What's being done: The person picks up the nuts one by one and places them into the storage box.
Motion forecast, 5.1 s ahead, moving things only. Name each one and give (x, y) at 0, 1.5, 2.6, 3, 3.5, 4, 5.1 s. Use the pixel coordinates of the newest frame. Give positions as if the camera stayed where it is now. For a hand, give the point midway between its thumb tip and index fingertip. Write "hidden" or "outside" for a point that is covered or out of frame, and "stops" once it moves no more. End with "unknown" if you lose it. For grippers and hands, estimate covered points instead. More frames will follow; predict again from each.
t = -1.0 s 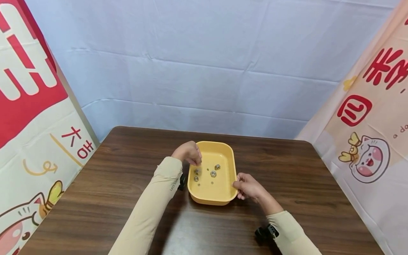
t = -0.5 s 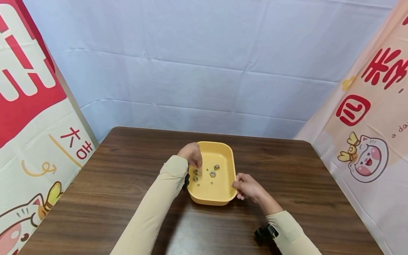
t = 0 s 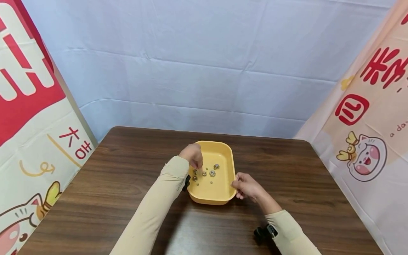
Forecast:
left hand: (205, 158) (212, 165) (199, 159) (193, 159) (188, 159) (183, 159) (183, 158)

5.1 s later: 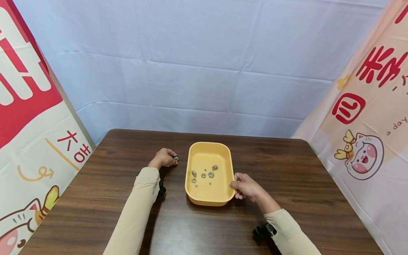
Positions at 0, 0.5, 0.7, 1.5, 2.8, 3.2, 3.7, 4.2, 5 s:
silver hex nut: (176, 159) (176, 159) (176, 159) (178, 159) (181, 159) (183, 158) (190, 158) (195, 159) hidden
left hand: (181, 160) (182, 161) (182, 161) (183, 160) (186, 160) (188, 159) (194, 160) (200, 160) (202, 162)

